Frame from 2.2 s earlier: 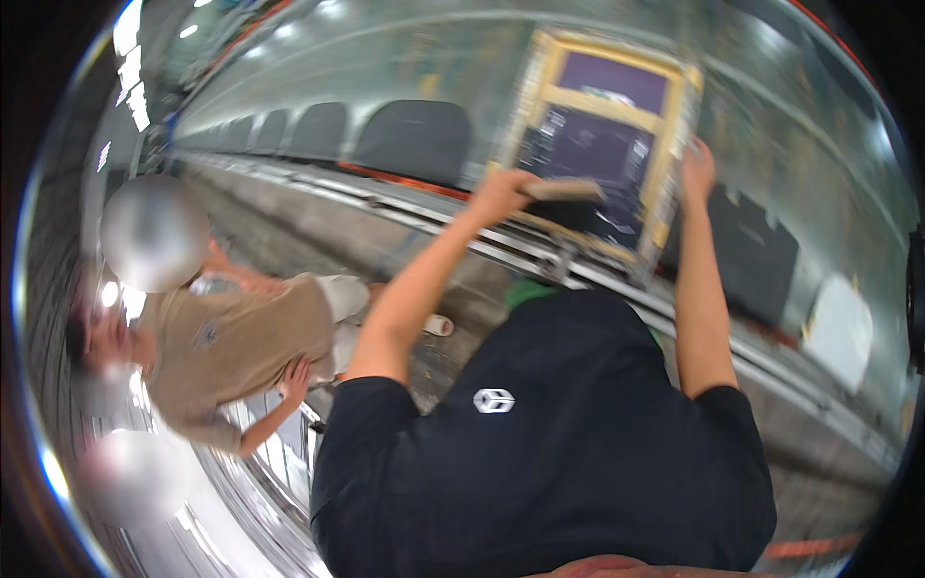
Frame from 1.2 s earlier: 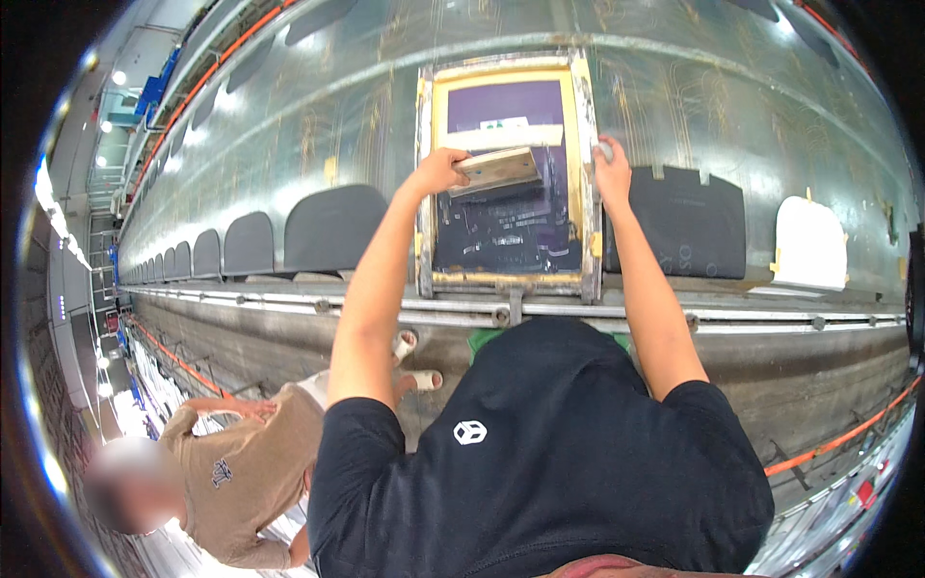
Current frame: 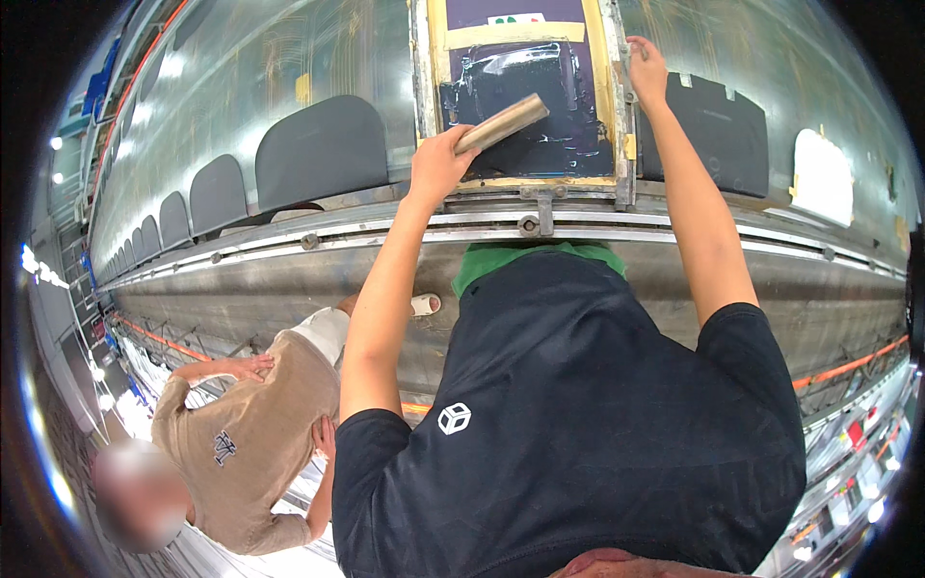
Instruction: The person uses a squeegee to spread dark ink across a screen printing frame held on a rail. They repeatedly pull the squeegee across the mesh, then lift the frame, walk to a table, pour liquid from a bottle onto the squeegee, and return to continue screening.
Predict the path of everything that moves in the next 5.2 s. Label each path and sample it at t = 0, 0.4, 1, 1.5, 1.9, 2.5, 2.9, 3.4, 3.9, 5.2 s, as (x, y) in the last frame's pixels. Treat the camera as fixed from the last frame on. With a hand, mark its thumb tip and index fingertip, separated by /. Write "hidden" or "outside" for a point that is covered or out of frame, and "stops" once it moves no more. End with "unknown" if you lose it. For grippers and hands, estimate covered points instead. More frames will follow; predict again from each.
wooden squeegee: (499, 126) (526, 138) (511, 93) (524, 59) (533, 128) (535, 127) (533, 129) (531, 82) (537, 153) (323, 191)
screen printing frame: (522, 69) (521, 75) (521, 74) (520, 70) (520, 70) (520, 70) (520, 70) (520, 70) (523, 77) (323, 119)
left hand: (476, 153)/(472, 134) (499, 150)/(505, 129) (481, 109)/(487, 91) (489, 68)/(500, 50) (491, 134)/(508, 115) (491, 132)/(508, 117) (492, 133)/(508, 117) (488, 88)/(503, 71) (499, 164)/(518, 139) (303, 208)/(311, 185)
right hand: (632, 47)/(627, 40) (634, 52)/(631, 45) (630, 52)/(628, 47) (565, 71)/(555, 47) (576, 139)/(563, 109) (574, 136)/(562, 109) (573, 142)/(563, 116) (569, 92)/(560, 67) (630, 56)/(637, 41) (402, 67)/(413, 58)

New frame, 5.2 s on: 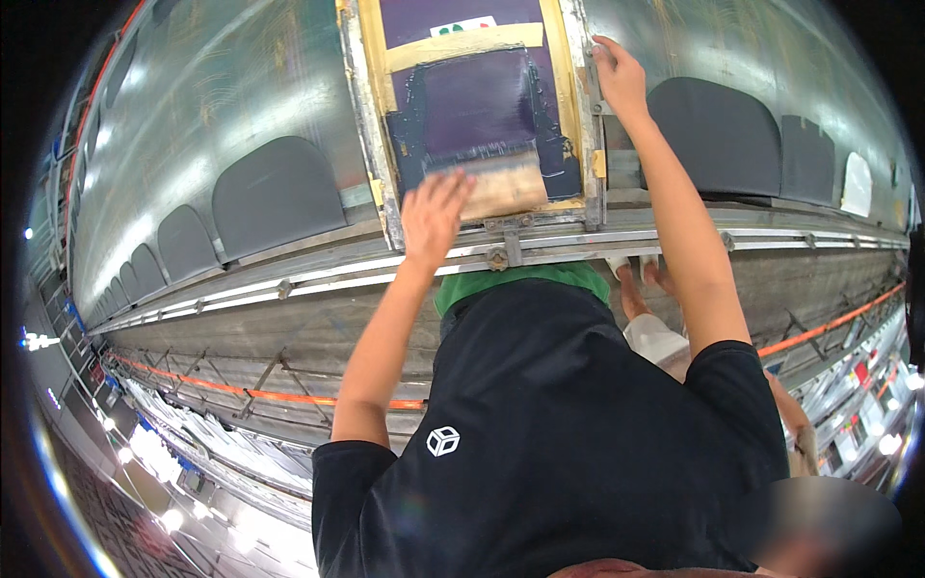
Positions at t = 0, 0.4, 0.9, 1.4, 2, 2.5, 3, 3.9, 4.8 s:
wooden squeegee: (488, 186) (479, 88) (484, 82) (489, 81) (498, 168) (406, 187) (293, 221) (290, 205) (271, 142)
screen printing frame: (476, 90) (473, 88) (473, 88) (473, 88) (479, 85) (378, 96) (288, 135) (270, 148) (270, 148)
left hand: (449, 207)/(472, 178) (437, 96)/(454, 77) (437, 99)/(457, 79) (435, 94)/(454, 73) (456, 183)/(475, 159) (379, 213)/(383, 184) (282, 245)/(278, 219) (268, 216)/(274, 199) (247, 156)/(255, 137)
right hand: (594, 50)/(594, 40) (521, 94)/(509, 69) (530, 96)/(516, 69) (533, 86)/(520, 62) (610, 65)/(625, 51) (502, 31)/(504, 23) (365, 70)/(375, 60) (320, 211)/(304, 186) (301, 139)/(285, 121)

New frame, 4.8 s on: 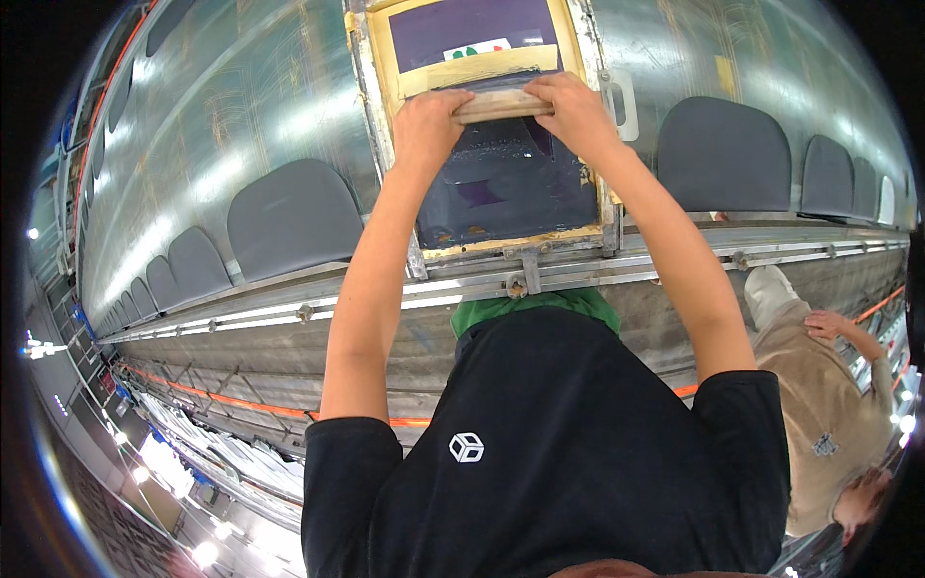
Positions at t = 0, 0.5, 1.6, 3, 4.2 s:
wooden squeegee: (500, 105) (515, 191) (317, 270) (298, 222) (260, 258)
screen printing frame: (487, 113) (487, 113) (302, 168) (281, 175) (237, 196)
left hand: (451, 114)/(470, 93) (472, 208)/(493, 178) (303, 285)/(300, 264) (280, 235)/(282, 216) (256, 277)/(246, 257)
right hand: (545, 114)/(529, 86) (621, 75)/(627, 62) (375, 101)/(381, 93) (328, 229)/(308, 206) (281, 121)/(292, 109)

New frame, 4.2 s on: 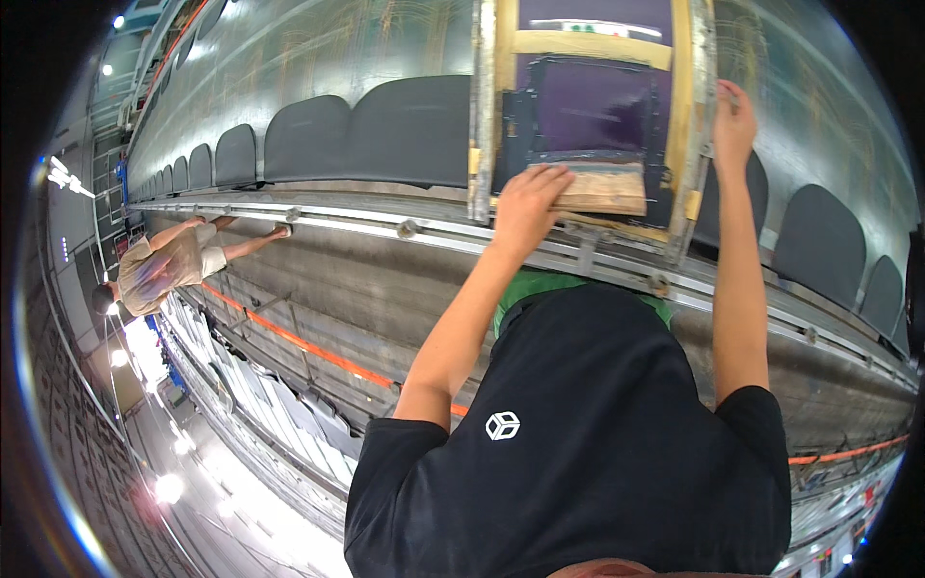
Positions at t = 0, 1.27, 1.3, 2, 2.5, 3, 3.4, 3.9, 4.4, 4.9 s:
wooden squeegee: (590, 188) (453, 127) (450, 140) (448, 152) (468, 153) (467, 158) (338, 159) (318, 197) (318, 103) (316, 102)
screen printing frame: (591, 98) (425, 83) (425, 83) (425, 83) (425, 83) (485, 87) (354, 92) (337, 102) (315, 99) (315, 99)
left hand: (552, 205)/(569, 174) (417, 135)/(431, 117) (415, 148)/(429, 129) (409, 155)/(426, 138) (439, 156)/(442, 147) (442, 162)/(449, 148) (323, 178)/(325, 155) (306, 206)/(307, 186) (298, 114)/(306, 96) (296, 116)/(302, 101)
right hand: (720, 88)/(719, 83) (482, 151)/(476, 120) (481, 166)/(472, 134) (484, 169)/(475, 135) (498, 167)/(494, 141) (595, 45)/(603, 38) (432, 42)/(446, 37) (409, 55)/(422, 51) (338, 109)/(338, 89) (339, 106)/(331, 86)

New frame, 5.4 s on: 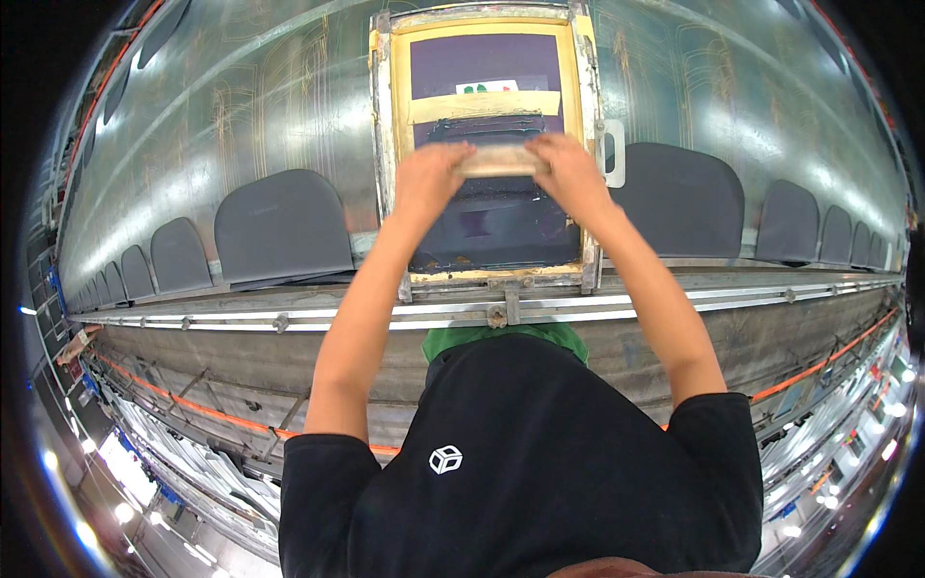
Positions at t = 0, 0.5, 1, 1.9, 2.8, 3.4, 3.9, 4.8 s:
wooden squeegee: (499, 160) (516, 223) (522, 226) (463, 243) (458, 202) (457, 227) (457, 187) (321, 260)
screen printing frame: (487, 147) (487, 147) (506, 124) (448, 134) (437, 149) (437, 149) (437, 149) (316, 161)
left hand: (458, 166)/(472, 151) (480, 234)/(489, 216) (496, 243)/(504, 216) (431, 264)/(437, 239) (413, 215)/(428, 188) (411, 237)/(428, 214) (409, 195)/(425, 174) (302, 284)/(300, 254)
right hand: (542, 173)/(530, 143) (555, 238)/(551, 201) (630, 91)/(628, 82) (578, 115)/(575, 99) (505, 219)/(491, 188) (502, 242)/(489, 210) (500, 204)/(489, 173) (422, 94)/(430, 87)

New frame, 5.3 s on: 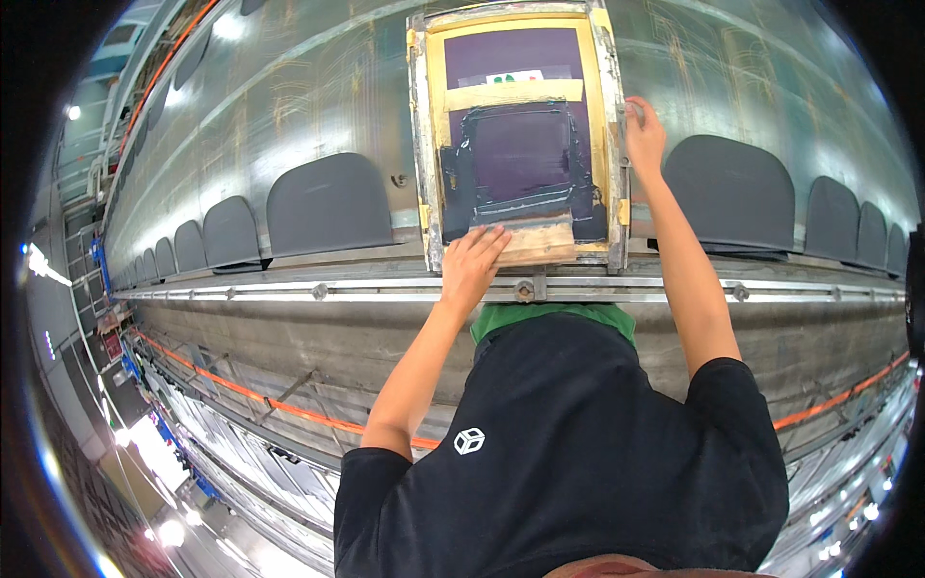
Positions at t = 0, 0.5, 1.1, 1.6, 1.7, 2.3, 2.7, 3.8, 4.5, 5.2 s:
wooden squeegee: (526, 241) (531, 129) (525, 126) (522, 142) (524, 126) (533, 208) (420, 213) (330, 176) (336, 218) (340, 227)
screen printing frame: (519, 136) (518, 136) (518, 136) (518, 136) (518, 136) (524, 135) (412, 142) (317, 173) stops
left hand: (490, 262)/(508, 234) (488, 143)/(503, 122) (488, 136)/(501, 117) (486, 153)/(497, 132) (489, 137)/(499, 117) (498, 225)/(512, 199) (396, 240)/(400, 214) (308, 190)/(315, 172) (315, 227)/(321, 213) (320, 233)/(326, 219)
right hand: (629, 108)/(630, 101) (559, 133)/(559, 103) (567, 139)/(555, 112) (565, 155)/(552, 127) (562, 139)/(553, 113) (627, 104)/(633, 95) (513, 88)/(517, 84) (350, 182)/(346, 157) (362, 230)/(350, 206) (361, 243)/(364, 212)

